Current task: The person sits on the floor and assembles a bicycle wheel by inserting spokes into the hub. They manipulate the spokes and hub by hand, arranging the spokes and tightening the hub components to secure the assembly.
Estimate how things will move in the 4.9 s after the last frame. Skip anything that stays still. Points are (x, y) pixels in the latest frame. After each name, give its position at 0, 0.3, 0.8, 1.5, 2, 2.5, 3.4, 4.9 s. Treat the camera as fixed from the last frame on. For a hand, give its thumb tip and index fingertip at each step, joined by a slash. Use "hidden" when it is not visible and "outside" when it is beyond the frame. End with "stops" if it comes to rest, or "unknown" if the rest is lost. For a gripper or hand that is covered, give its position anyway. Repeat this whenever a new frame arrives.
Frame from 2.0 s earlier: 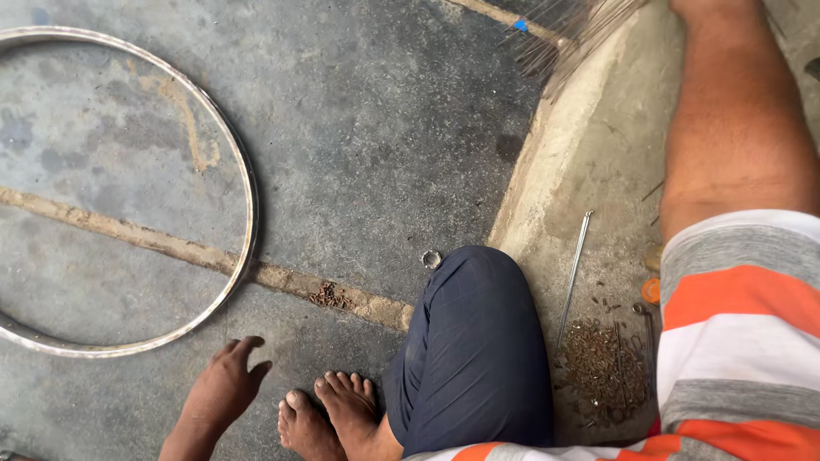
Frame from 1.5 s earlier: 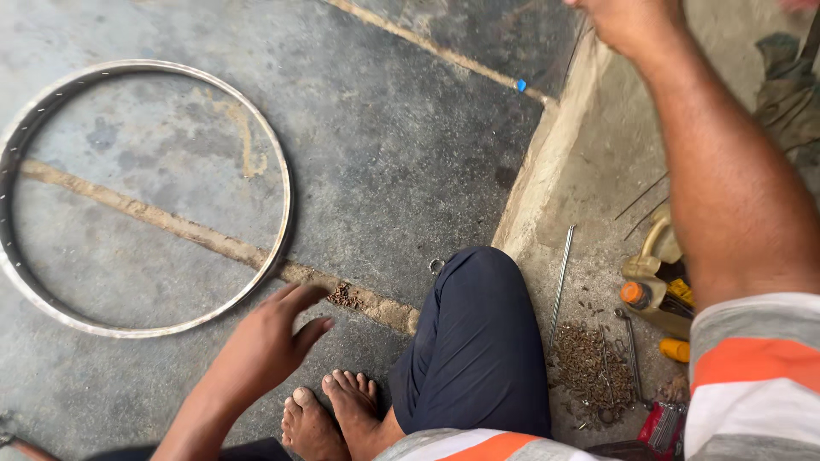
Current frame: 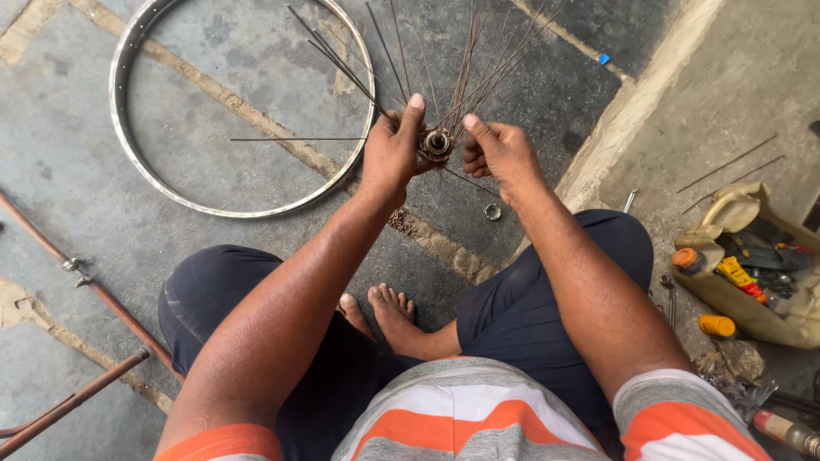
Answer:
bicycle hub with rusty spokes: (436, 142) (447, 142) (440, 126) (443, 139) (454, 144) (457, 143) (458, 135) (450, 144)
left hand: (416, 98)/(419, 123) (428, 92)/(430, 122) (419, 79)/(421, 104) (434, 88)/(426, 111) (458, 93)/(452, 109) (460, 84)/(447, 105) (446, 77)/(444, 105) (430, 90)/(422, 118)
right hand: (471, 119)/(467, 143) (470, 127)/(472, 130) (503, 124)/(504, 131) (500, 98)/(500, 106) (420, 101)/(473, 121) (459, 117)/(484, 123) (473, 154)/(478, 151) (452, 169)/(465, 158)

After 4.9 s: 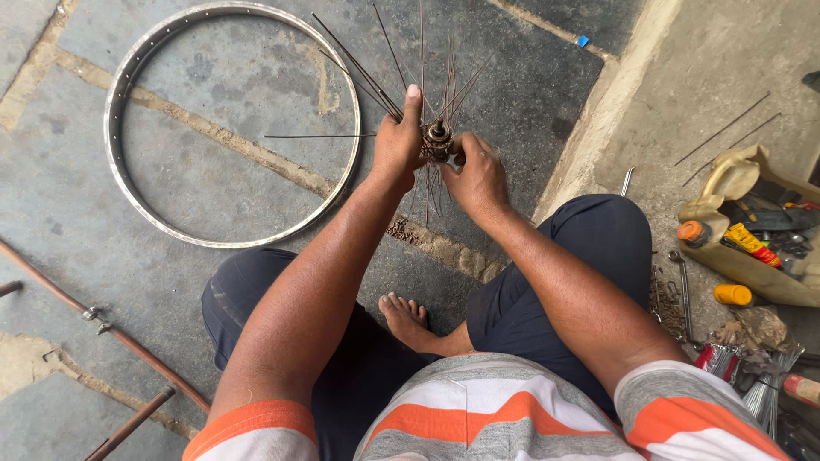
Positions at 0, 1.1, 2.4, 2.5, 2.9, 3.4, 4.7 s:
bicycle hub with rusty spokes: (437, 141) (434, 138) (445, 148) (439, 146) (452, 158) (448, 164) (440, 156)
single rusty spoke: hidden (566, 86) (578, 88) (559, 105) (533, 88) (505, 70) (505, 70)
left hand: (410, 91)/(407, 120) (418, 97)/(409, 122) (429, 112)/(429, 129) (420, 113)/(422, 126) (433, 124)/(436, 139) (429, 131)/(430, 141) (423, 118)/(425, 128)
right hand: (442, 165)/(453, 152) (587, 51)/(580, 56) (620, 59)/(620, 67) (584, 67)/(588, 75) (465, 134)/(471, 149) (467, 144)/(467, 147) (475, 153)/(478, 144)

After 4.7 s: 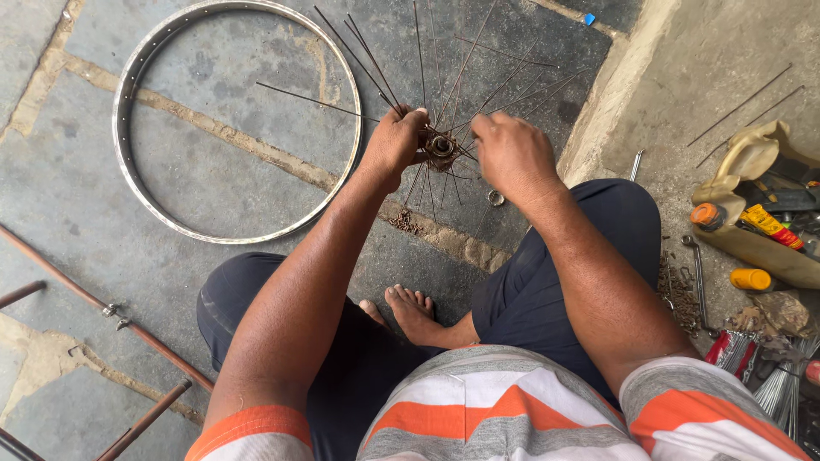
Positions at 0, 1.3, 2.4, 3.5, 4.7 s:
bicycle hub with rusty spokes: (441, 150) (427, 144) (430, 137) (417, 138) (407, 133)
left hand: (421, 111)/(424, 120) (391, 79)/(405, 105) (382, 71)/(402, 110) (386, 76)/(386, 100) (382, 73)/(374, 102)
right hand: (477, 145)/(480, 136) (454, 146)/(452, 141) (457, 138)/(459, 131) (441, 145)/(453, 120) (449, 156)/(448, 151)

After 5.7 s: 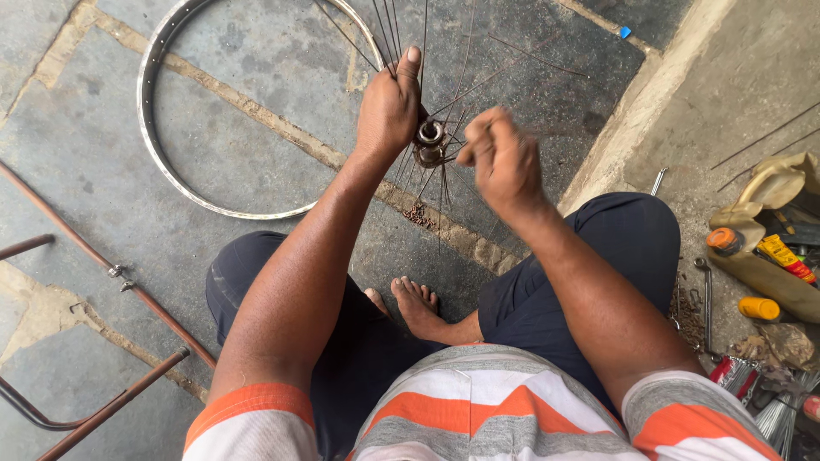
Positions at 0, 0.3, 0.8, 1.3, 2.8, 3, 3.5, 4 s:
bicycle hub with rusty spokes: (430, 141) (426, 121) (425, 125) (407, 124) (415, 137) (420, 139) (430, 139) (427, 138)
left hand: (412, 53)/(411, 104) (376, 41)/(399, 90) (392, 43)/(392, 82) (375, 41)/(376, 72) (402, 51)/(394, 90) (408, 52)/(398, 91) (426, 61)/(410, 89) (422, 59)/(410, 86)
right hand: (471, 125)/(471, 133) (533, 94)/(522, 116) (447, 170)/(464, 149) (484, 148)/(492, 145) (494, 143)/(494, 119) (449, 172)/(452, 147) (449, 158)/(457, 155) (467, 161)/(455, 148)

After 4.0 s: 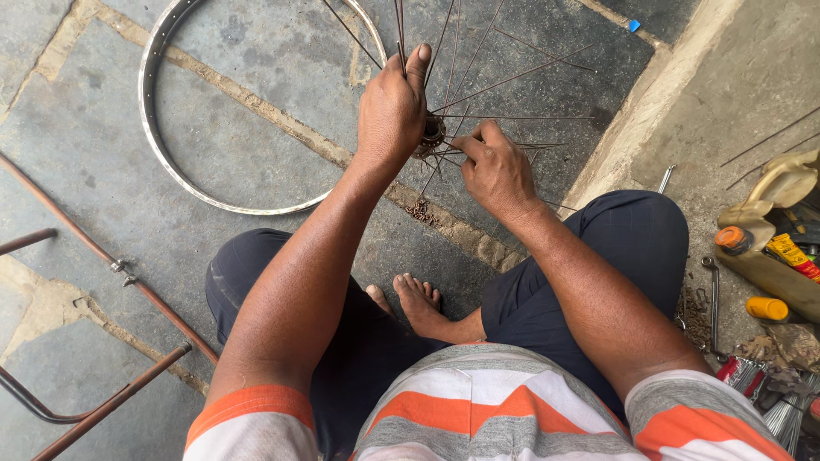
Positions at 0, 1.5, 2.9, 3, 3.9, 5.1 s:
bicycle hub with rusty spokes: (429, 133) (433, 132) (428, 130) (427, 128) (390, 117) (401, 125)
left hand: (424, 52)/(412, 80) (423, 66)/(406, 85) (417, 72)/(405, 95) (408, 67)/(405, 89) (360, 43)/(364, 75) (375, 47)/(378, 75)
right hand: (470, 157)/(458, 143) (470, 172)/(460, 169) (477, 187)/(479, 167) (482, 179)/(491, 159) (452, 178)/(449, 173) (463, 146)/(464, 126)

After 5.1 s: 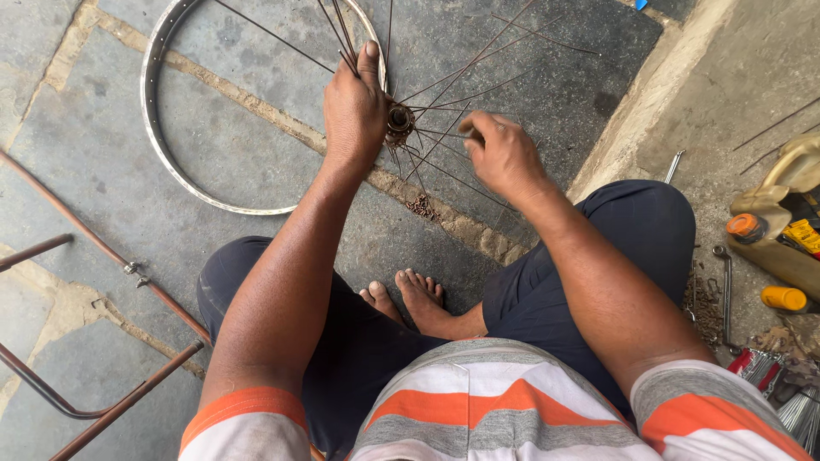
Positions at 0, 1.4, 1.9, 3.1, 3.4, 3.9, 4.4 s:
bicycle hub with rusty spokes: (398, 123) (390, 132) (399, 131) (467, 125) (477, 106) (469, 114) (462, 113)
left hand: (368, 46)/(374, 73) (363, 40)/(367, 72) (376, 47)/(381, 81) (472, 85)/(422, 60) (460, 122)/(407, 41) (436, 135)/(433, 128) (440, 120)/(430, 100)
right hand: (463, 142)/(464, 122) (445, 180)/(406, 163) (403, 201)/(406, 190) (463, 138)/(467, 90) (477, 118)/(479, 74) (469, 126)/(467, 81) (462, 127)/(455, 86)

